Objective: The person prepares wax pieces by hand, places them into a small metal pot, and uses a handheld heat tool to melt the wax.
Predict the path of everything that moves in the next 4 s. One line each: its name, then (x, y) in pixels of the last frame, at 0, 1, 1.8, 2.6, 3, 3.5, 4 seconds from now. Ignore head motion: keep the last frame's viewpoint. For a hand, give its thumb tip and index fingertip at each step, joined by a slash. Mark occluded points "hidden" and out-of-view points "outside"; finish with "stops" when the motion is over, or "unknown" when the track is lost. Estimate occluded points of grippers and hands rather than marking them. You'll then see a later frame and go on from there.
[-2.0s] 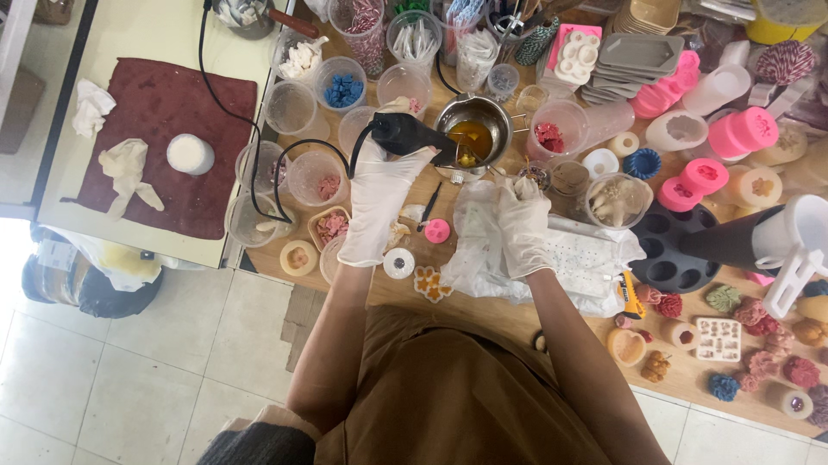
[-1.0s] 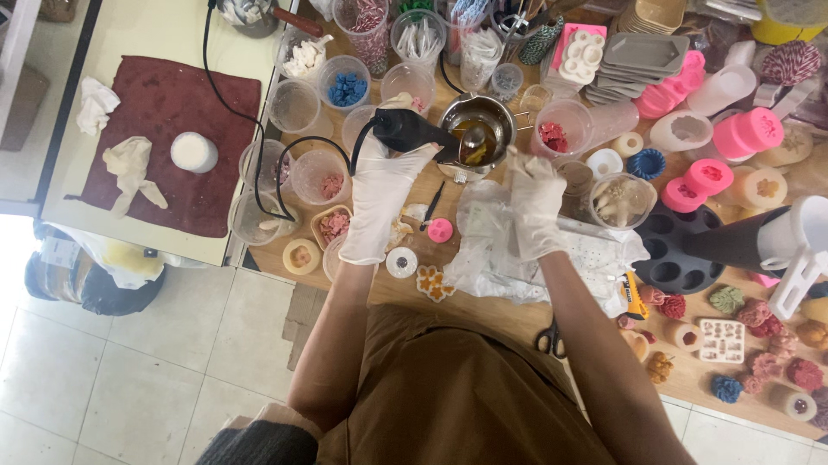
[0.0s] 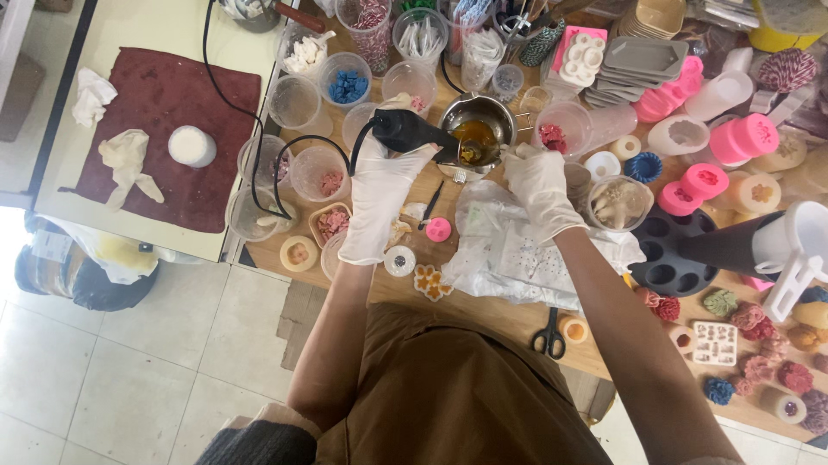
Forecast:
right hand: (504, 153)/(511, 160) (503, 188)/(504, 197) stops

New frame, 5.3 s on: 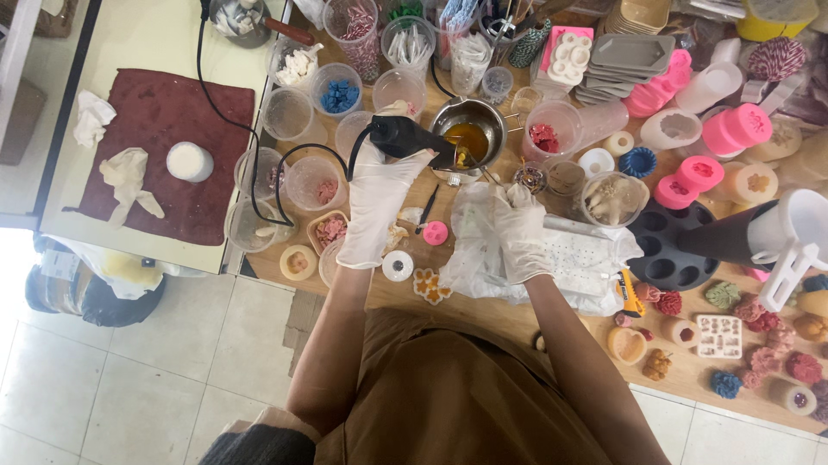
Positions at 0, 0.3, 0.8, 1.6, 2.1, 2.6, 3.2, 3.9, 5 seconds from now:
right hand: (495, 191)/(501, 200) (495, 192)/(500, 205) (495, 192)/(498, 207) (492, 194)/(497, 203) (492, 194)/(497, 206) (494, 194)/(496, 205) (496, 196)/(498, 202) (492, 197)/(496, 205) (499, 154)/(510, 163)

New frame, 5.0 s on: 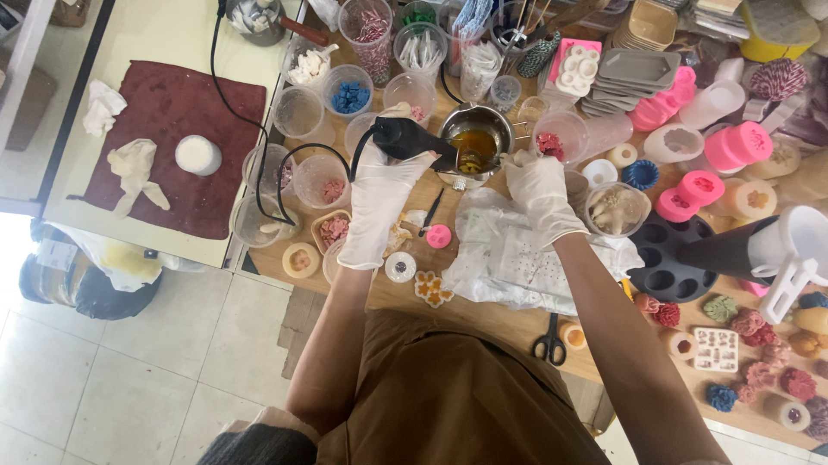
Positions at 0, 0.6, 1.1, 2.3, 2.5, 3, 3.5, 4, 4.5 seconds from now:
metal spoon: (492, 161) (491, 168) (490, 155) (488, 175) stops
right hand: (506, 158)/(516, 167) (502, 170)/(511, 177) (507, 152)/(506, 161) (501, 184)/(509, 190) (500, 184)/(506, 200) (498, 194)/(502, 206) stops

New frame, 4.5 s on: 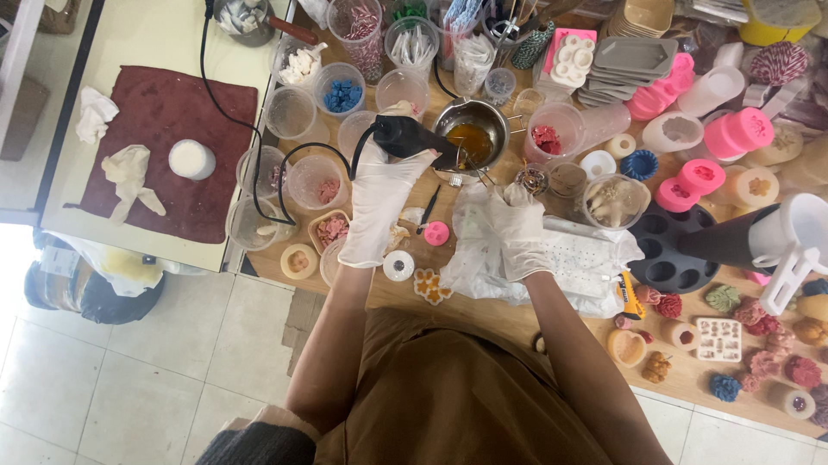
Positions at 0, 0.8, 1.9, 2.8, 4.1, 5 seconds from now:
metal spoon: (483, 174) (486, 147) (483, 162) (484, 156) (488, 136) (491, 151)
left hand: (433, 156)/(408, 113) (424, 155)/(400, 115) (422, 155)/(395, 112) (433, 155)/(408, 116) (423, 153)/(397, 113) (419, 154)/(391, 112)
right hand: (491, 190)/(495, 207) (497, 150)/(504, 157) (507, 159)/(500, 167) (497, 152)/(497, 166) (506, 159)/(490, 142) (511, 151)/(517, 151)

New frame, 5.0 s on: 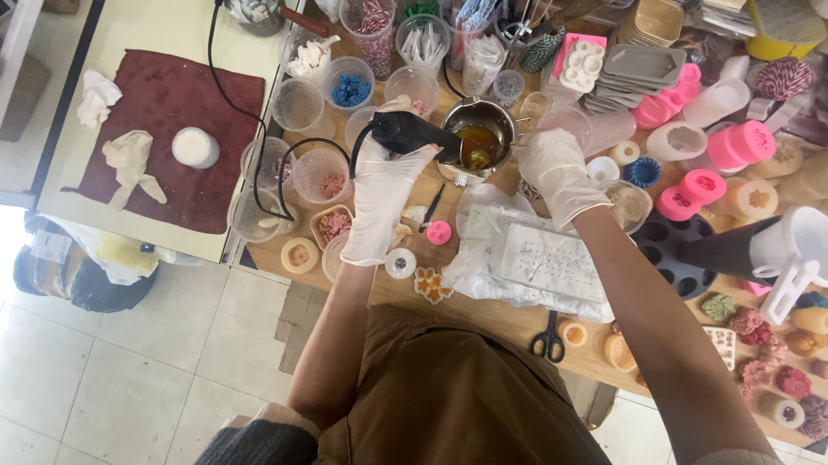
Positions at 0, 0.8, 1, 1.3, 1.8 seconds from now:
metal spoon: (501, 151) (490, 161) (491, 161) (491, 163) (491, 168)
right hand: (521, 152)/(526, 152) (509, 162)/(507, 167) (511, 161)/(509, 167) (509, 166)/(508, 177) (509, 184)/(514, 199)

